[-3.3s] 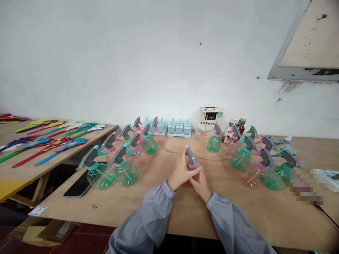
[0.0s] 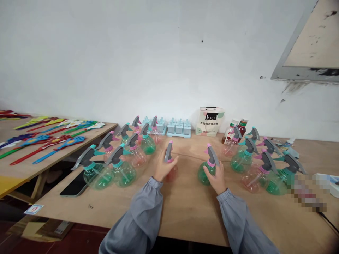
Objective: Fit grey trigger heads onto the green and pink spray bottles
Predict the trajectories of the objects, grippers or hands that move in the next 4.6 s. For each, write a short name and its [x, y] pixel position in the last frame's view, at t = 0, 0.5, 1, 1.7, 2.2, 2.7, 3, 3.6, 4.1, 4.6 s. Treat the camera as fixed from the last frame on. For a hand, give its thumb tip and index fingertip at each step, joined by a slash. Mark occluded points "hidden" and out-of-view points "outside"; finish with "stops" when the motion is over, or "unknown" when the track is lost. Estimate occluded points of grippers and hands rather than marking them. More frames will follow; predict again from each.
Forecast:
pink spray bottle with pink collar: [170, 165] [169, 141] [170, 140] [172, 136] stops
green spray bottle with pink collar: [207, 169] [207, 169] [207, 169] [195, 171] [181, 174] [183, 176] [183, 178] [181, 180] [182, 176] [162, 153]
pink spray bottle with pink collar: [256, 176] [256, 176] [256, 176] [256, 176] [260, 172] [212, 160] [209, 160] stops
left hand: [176, 157]/[170, 147] [172, 149]/[165, 142] unknown
right hand: [205, 166]/[208, 161] [205, 166]/[208, 161] [204, 166]/[207, 162] [196, 176]/[198, 163] [250, 171]/[266, 169] [205, 162]/[211, 158] [202, 160]/[208, 156] [202, 162]/[207, 158] stops

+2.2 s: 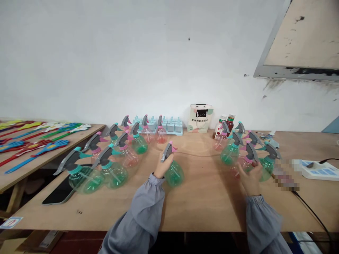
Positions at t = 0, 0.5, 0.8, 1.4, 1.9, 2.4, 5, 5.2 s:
green spray bottle with pink collar: [173, 169] [174, 172] [174, 174] [173, 175] [173, 172] [154, 151] [157, 141] [157, 141]
pink spray bottle with pink collar: [245, 162] [203, 154] [200, 155] [199, 156] [199, 156] [199, 157] hidden [173, 173]
green spray bottle with teal collar: [230, 152] [230, 152] [230, 152] [230, 152] [230, 152] [230, 152] [204, 160] [204, 159]
left hand: [175, 153]/[176, 150] [171, 154]/[174, 153] [172, 157]/[174, 153] [171, 157]/[173, 152] [168, 155]/[169, 152] [159, 137]/[154, 143] unknown
right hand: [237, 162]/[251, 159] [197, 157]/[203, 153] [194, 156]/[200, 152] [194, 158]/[199, 153] [194, 158]/[199, 153] [193, 158]/[199, 153] [200, 161]/[207, 153] [200, 161]/[207, 153]

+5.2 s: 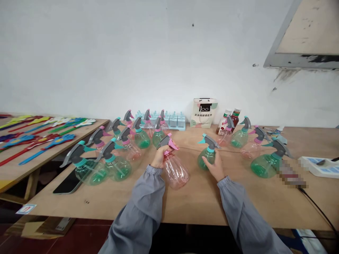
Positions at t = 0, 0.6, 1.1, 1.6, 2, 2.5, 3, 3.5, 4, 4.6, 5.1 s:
pink spray bottle with pink collar: [175, 167] [177, 167] [178, 165] [167, 159] [150, 150] [150, 146] stops
green spray bottle with teal collar: [207, 155] [205, 156] [205, 156] [205, 156] [205, 156] [205, 156] [202, 157] [186, 162] [177, 164] [178, 172] [179, 174]
pink spray bottle with pink collar: [225, 134] [225, 134] [225, 134] [225, 134] [225, 134] [225, 134] [225, 134] [225, 134] [218, 144] [211, 156] [211, 156]
left hand: [171, 150]/[172, 145] [172, 149]/[172, 145] [173, 149]/[174, 144] [167, 142]/[165, 140] [153, 135]/[151, 133] [157, 134]/[149, 129] [181, 152]/[170, 141] [192, 155]/[186, 140] [184, 151]/[183, 144] [176, 152]/[179, 150] [177, 154]/[179, 150]
right hand: [203, 156]/[210, 148] [202, 158]/[209, 149] [201, 158]/[209, 149] [201, 158]/[209, 148] [201, 158]/[209, 149] [202, 158]/[209, 149] [197, 160]/[205, 149] [212, 146]/[216, 139] unknown

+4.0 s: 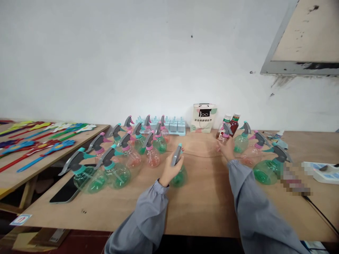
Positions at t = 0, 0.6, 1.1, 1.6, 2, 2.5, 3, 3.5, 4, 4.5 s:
green spray bottle with teal collar: [178, 170] [178, 179] [179, 181] [179, 180] [179, 179] [141, 174] stops
pink spray bottle with pink collar: [220, 149] [212, 162] [212, 162] [212, 162] [212, 162] [212, 162] [212, 162] [204, 165] [188, 169] [181, 171]
left hand: [185, 157]/[184, 150] [176, 159]/[179, 156] [178, 161]/[180, 157] unknown

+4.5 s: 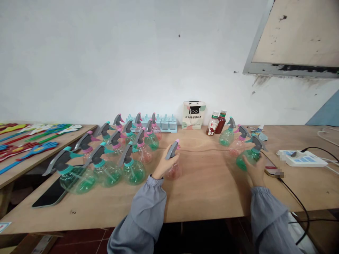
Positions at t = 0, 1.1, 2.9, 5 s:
pink spray bottle with pink collar: [172, 163] [175, 174] [170, 156] [171, 122]
green spray bottle with teal collar: hidden [201, 154] [201, 154] [180, 174]
left hand: [180, 155]/[180, 147] [176, 144]/[176, 151] [179, 160]/[168, 148] [171, 150]/[175, 142]

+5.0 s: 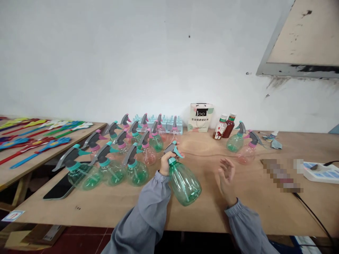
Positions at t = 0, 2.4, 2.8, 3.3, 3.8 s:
green spray bottle with teal collar: [183, 179] [174, 154] [172, 147] stops
pink spray bottle with pink collar: [247, 150] hidden [208, 166] [204, 168] [198, 172]
left hand: [175, 154]/[179, 145] [179, 144]/[172, 136] [179, 138]/[175, 138] [183, 144]/[163, 132] [204, 168]/[198, 152]

